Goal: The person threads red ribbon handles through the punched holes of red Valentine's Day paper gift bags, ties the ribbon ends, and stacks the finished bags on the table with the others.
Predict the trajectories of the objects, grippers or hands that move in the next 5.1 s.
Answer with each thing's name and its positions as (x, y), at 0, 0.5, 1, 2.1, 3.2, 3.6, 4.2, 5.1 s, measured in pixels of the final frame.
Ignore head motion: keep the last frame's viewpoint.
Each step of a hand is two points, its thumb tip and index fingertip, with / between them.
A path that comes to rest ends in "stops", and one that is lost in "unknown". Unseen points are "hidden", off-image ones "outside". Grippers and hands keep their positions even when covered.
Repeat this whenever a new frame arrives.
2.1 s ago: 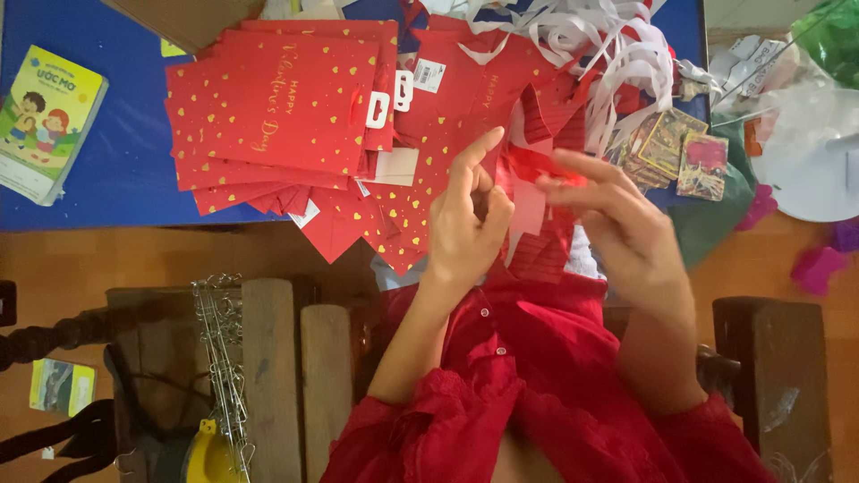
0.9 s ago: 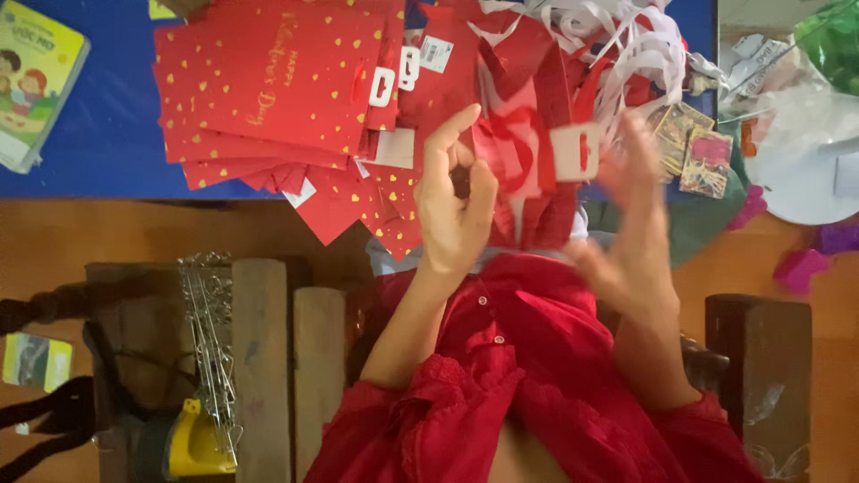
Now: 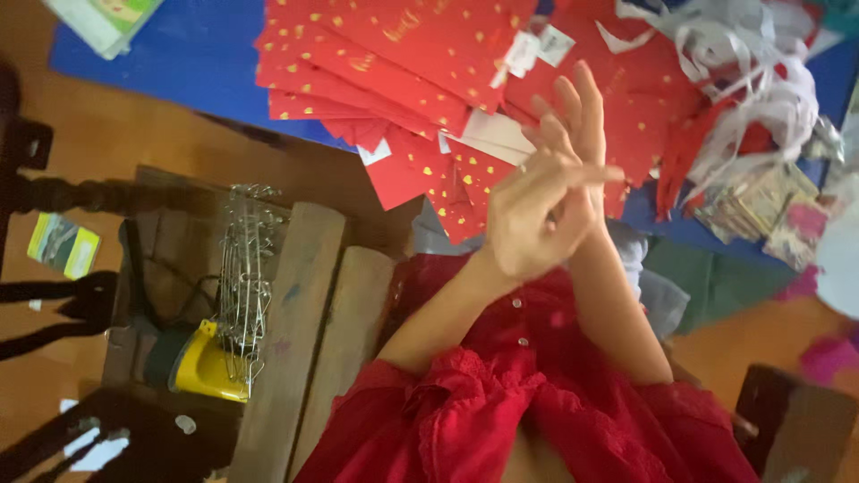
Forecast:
red Valentine's gift bag: (620, 87) (599, 96) (582, 103) (562, 149) stops
red ribbon handle: hidden hidden hidden hidden (711, 175) (684, 185) (665, 182) (562, 183)
bunch of white and red ribbons: (738, 101) (738, 101) (751, 128) (763, 176) (795, 169) (789, 176) stops
left hand: (583, 186)/(609, 168) (631, 203)/(627, 136) (603, 190)/(611, 142) (591, 227)/(580, 172) (583, 196)/(573, 182) (564, 199)/(562, 195) (575, 202)/(578, 190) (541, 165)/(544, 170)
right hand: (553, 124)/(584, 72) (660, 178)/(661, 159) (626, 111)/(631, 94) (743, 196)/(740, 191) (749, 194)/(751, 186) (593, 203)/(598, 198) (590, 206)/(599, 206) (586, 209)/(589, 197)

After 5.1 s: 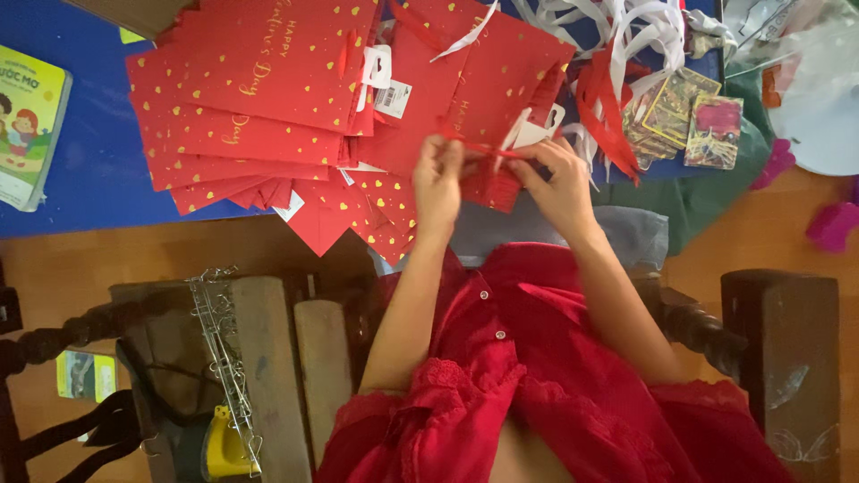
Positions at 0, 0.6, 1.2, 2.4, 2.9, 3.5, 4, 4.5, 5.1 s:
red Valentine's gift bag: (463, 114) (463, 112) (472, 107) (458, 178) (459, 177) (450, 180) stops
red ribbon handle: (483, 150) (461, 149) (439, 172) (506, 220) (504, 219) (497, 223) (493, 222) (496, 215) (565, 124)
left hand: (456, 140)/(462, 143) (427, 139)/(439, 139) (397, 172)/(400, 180) (499, 158)/(491, 166) (503, 154)/(496, 164) (512, 153)/(506, 165) (506, 146)/(498, 155) (524, 150)/(503, 158) (512, 148)/(499, 151)
right hand: (515, 166)/(514, 154) (519, 166)/(519, 156) (547, 142)/(550, 123) (552, 175)/(544, 138) (551, 174)/(539, 140) (541, 184)/(528, 152) (533, 163)/(518, 140) (547, 141)/(545, 136) (595, 125)/(605, 110)

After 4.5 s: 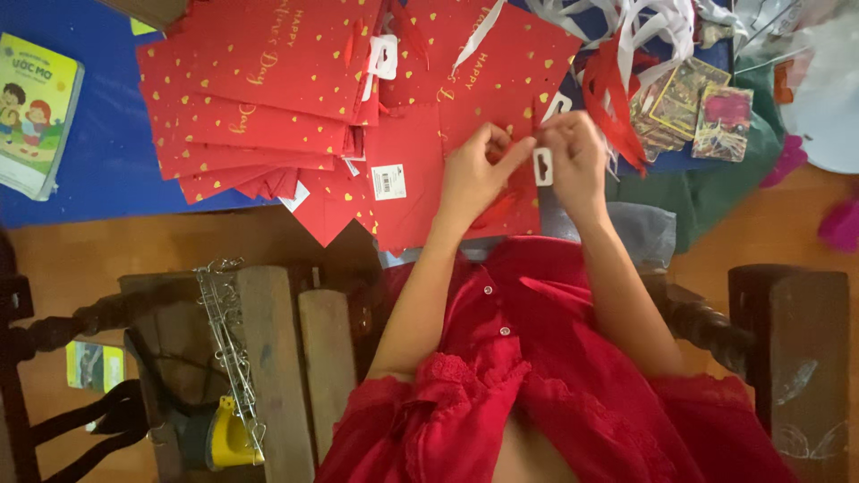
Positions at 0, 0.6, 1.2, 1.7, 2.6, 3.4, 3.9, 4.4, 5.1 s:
red Valentine's gift bag: (454, 172) (453, 169) (450, 168) (452, 166) (475, 186) (483, 202) (451, 150) (442, 150) (443, 147)
red ribbon handle: (499, 208) (569, 115) (551, 129) (551, 136) (510, 177) (551, 147) (543, 143) (536, 139) (536, 139)
red ribbon handle: hidden hidden hidden hidden hidden hidden hidden (615, 103) (618, 125)
left hand: (528, 142)/(507, 150) (516, 141)/(503, 143) (516, 140)/(510, 145) (514, 136)/(504, 143) (482, 162)/(470, 173) (489, 280)/(473, 288) (541, 183)/(522, 139) (503, 171)/(491, 172) (512, 167)/(499, 173)
right hand: (551, 133)/(550, 128) (600, 117)/(611, 101) (576, 120)/(575, 120) (620, 113)/(613, 118) (554, 200)/(536, 179) (566, 178)/(585, 178) (544, 164)/(539, 144) (629, 138)/(630, 126) (650, 167)/(656, 164)

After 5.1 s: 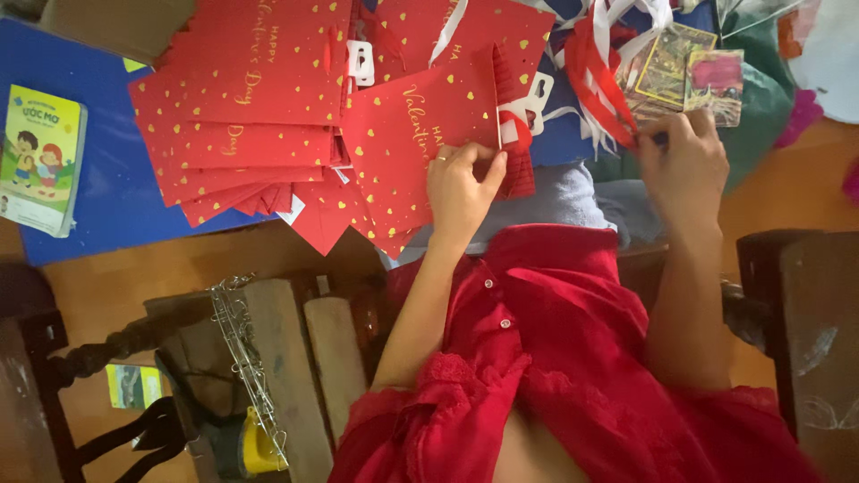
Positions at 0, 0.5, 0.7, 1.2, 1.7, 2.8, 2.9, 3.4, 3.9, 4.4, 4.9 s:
red ribbon handle: (611, 101) (575, 80) (558, 79) (561, 64) (557, 77) (557, 78) (559, 76) (558, 78) (488, 145) (464, 144) (483, 138)
left hand: (503, 156)/(491, 163) (505, 160)/(496, 168) (504, 160)/(494, 163) (506, 167)/(495, 163) (506, 168)/(496, 165) (502, 172)/(496, 161) (504, 173)/(497, 161) (501, 161)/(499, 153) (491, 157)/(493, 142) (453, 143)/(463, 138) (505, 163)/(501, 155)
right hand: (648, 141)/(654, 137) (565, 141)/(562, 123) (517, 152)/(514, 140) (523, 151)/(514, 137) (516, 158)/(517, 151) (519, 163)/(521, 152) (519, 161)/(523, 149) (521, 157)/(525, 144) (523, 160)/(523, 151) stops

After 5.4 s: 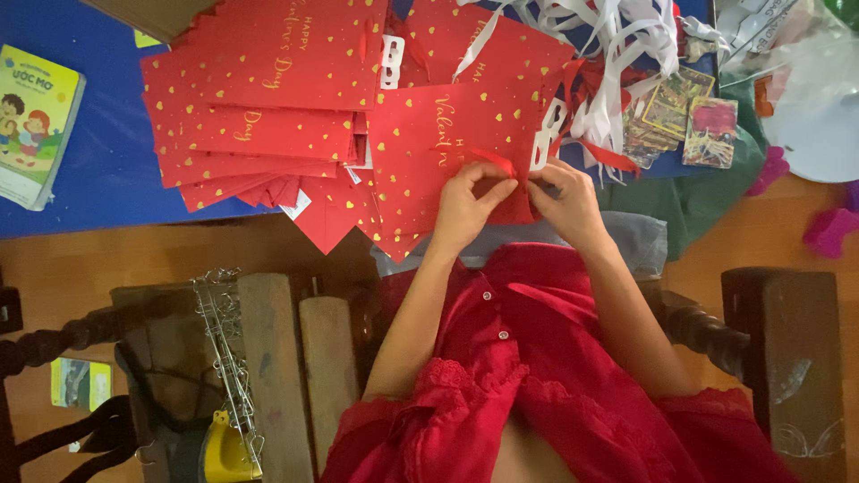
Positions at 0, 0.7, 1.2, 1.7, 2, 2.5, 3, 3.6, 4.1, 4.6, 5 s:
red Valentine's gift bag: (452, 157) (457, 156) (461, 152) (470, 149) (470, 149) (469, 152) (453, 179) (449, 185) stops
red ribbon handle: (494, 161) (485, 163) (487, 202) (487, 173) (493, 176) (492, 183) (487, 205) (489, 209) (489, 209) (497, 198) (530, 157)
bunch of white and red ribbons: (617, 59) (617, 59) (617, 59) (629, 50) (639, 31) (621, 70) stops
left hand: (511, 184)/(504, 178) (479, 180)/(478, 159) (430, 217)/(428, 188) (398, 169)/(401, 151) (429, 169)/(434, 158) (428, 180)/(432, 180) (464, 173)/(464, 173) (494, 159)/(493, 156) (505, 160)/(503, 155) (516, 159)/(492, 166) (510, 150)/(495, 165)
right hand: (529, 185)/(526, 176) (529, 181)/(531, 163) (537, 165)/(538, 146) (584, 125)/(581, 131) (615, 88)/(615, 79) (547, 128)/(560, 100) (532, 171)/(543, 146) (526, 170)/(531, 137) (531, 163)/(522, 146) (522, 164)/(517, 157) (552, 147)/(547, 141)

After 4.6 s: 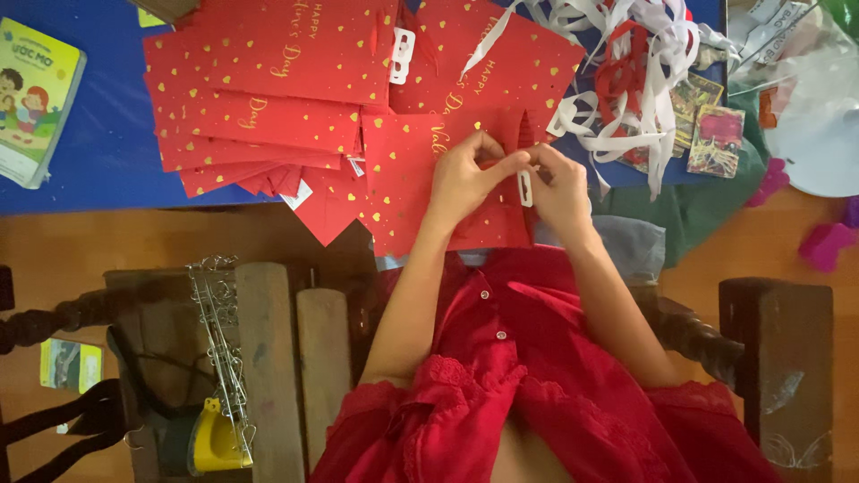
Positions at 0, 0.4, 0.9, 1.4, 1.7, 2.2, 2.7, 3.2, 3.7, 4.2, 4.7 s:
red ribbon handle: (499, 199) (535, 159) (535, 159) (549, 143) (547, 142) (547, 142) (546, 139) (544, 143) (504, 141) (510, 189) (509, 163)
left hand: (521, 160)/(496, 165) (515, 151)/(498, 165) (514, 149)/(497, 163) (513, 150)/(496, 165) (513, 151)/(497, 163) (513, 151)/(497, 162) (505, 145)/(494, 160) (507, 148)/(493, 162) (491, 154)/(480, 169) (491, 166)/(471, 186) (472, 149)/(456, 174)
right hand: (526, 165)/(521, 157) (558, 150)/(553, 144) (538, 152)/(536, 150) (523, 160)/(521, 156) (534, 155)/(524, 147) (519, 166)/(518, 161) (523, 169)/(516, 154) (563, 145)/(561, 140) (512, 179)/(507, 165) (509, 217)/(499, 203) (509, 243)/(565, 120)

